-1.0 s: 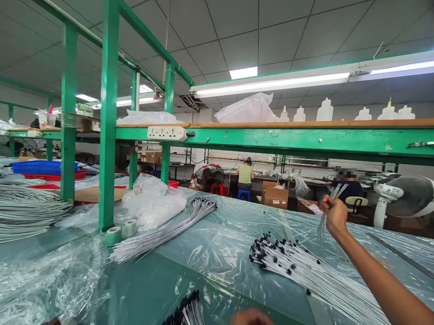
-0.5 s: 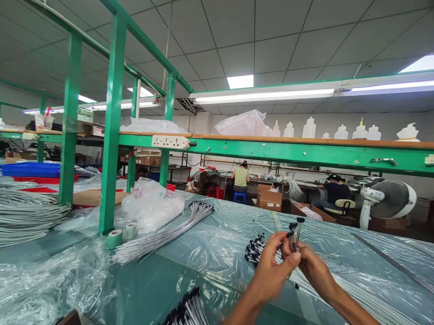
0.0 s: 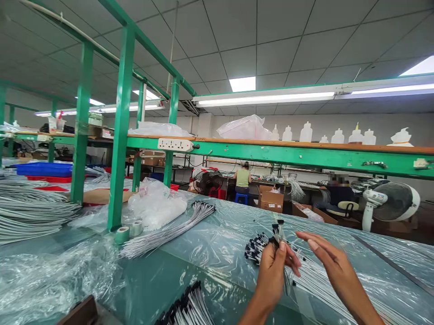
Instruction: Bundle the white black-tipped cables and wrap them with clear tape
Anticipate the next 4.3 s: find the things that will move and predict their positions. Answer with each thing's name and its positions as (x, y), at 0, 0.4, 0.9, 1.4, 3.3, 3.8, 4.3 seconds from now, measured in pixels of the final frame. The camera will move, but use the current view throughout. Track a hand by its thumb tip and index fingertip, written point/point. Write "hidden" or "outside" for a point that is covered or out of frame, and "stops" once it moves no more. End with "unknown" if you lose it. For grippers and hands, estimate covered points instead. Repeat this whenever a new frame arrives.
small bunch of white black-tipped cables: (283, 262) (291, 262) (300, 265) (305, 269) (342, 191) (361, 180) (393, 161)
left hand: (283, 241)/(294, 254) (286, 245)/(298, 253) (284, 244)/(296, 252) (285, 247)/(294, 245) (244, 215)/(251, 235) (274, 227)/(276, 231) (298, 182)/(284, 168)
right hand: (305, 243)/(292, 234) (314, 223)/(304, 226) (304, 224)/(302, 234) (299, 223)/(296, 233) unknown

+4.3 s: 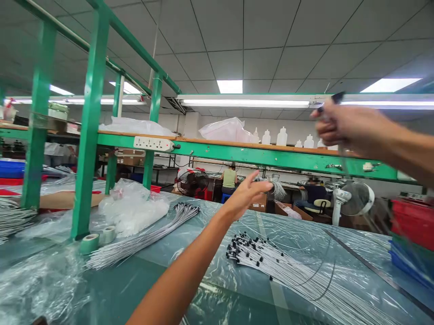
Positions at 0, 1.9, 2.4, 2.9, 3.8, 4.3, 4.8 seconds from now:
large bundle of white black-tipped cables: (164, 322) (164, 322) (164, 322) outside outside outside outside
left hand: (271, 184)/(261, 171) (166, 321)/outside outside outside outside outside outside/(184, 317)

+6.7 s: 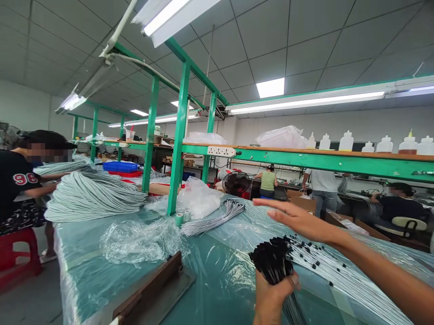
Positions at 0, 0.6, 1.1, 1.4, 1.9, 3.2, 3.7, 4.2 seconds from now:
large bundle of white black-tipped cables: (281, 280) (279, 285) (280, 286) (281, 287) (280, 285) (285, 298) (274, 296) (281, 304)
left hand: (299, 276)/(288, 268) (295, 275)/(284, 258) (294, 282)/(284, 258) (297, 282)/(288, 260) (293, 281)/(286, 271) (264, 242)/(264, 240) (263, 298)/(275, 269) (304, 316)/(293, 285)
right hand: (268, 227)/(252, 220) (290, 269)/(289, 266) (291, 272)/(283, 264) (292, 274)/(282, 264) (289, 251)/(286, 246) unknown

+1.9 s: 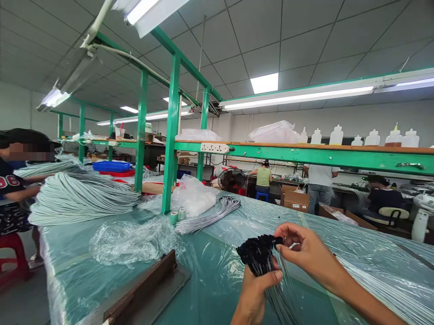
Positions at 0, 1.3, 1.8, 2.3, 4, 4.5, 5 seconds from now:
large bundle of white black-tipped cables: (270, 278) (275, 290) (264, 289) (270, 296) (258, 294) (337, 323) (362, 218)
left hand: (282, 273)/(276, 264) (255, 237)/(255, 235) (253, 292)/(266, 262) (291, 306)/(283, 277) (254, 265)/(250, 267) (265, 282)/(262, 289) outside/(309, 322)

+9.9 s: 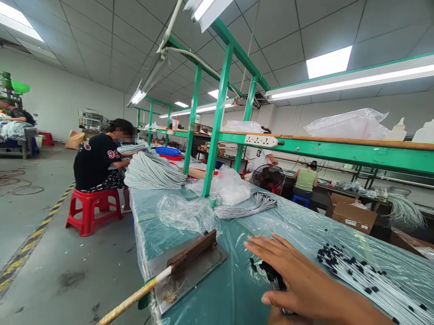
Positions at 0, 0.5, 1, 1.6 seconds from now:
large bundle of white black-tipped cables: (279, 287) (285, 300) (284, 305) (280, 307)
right hand: (270, 300)/(246, 249) (269, 288)/(251, 276) (291, 302)/(277, 251) (293, 297)/(275, 286)

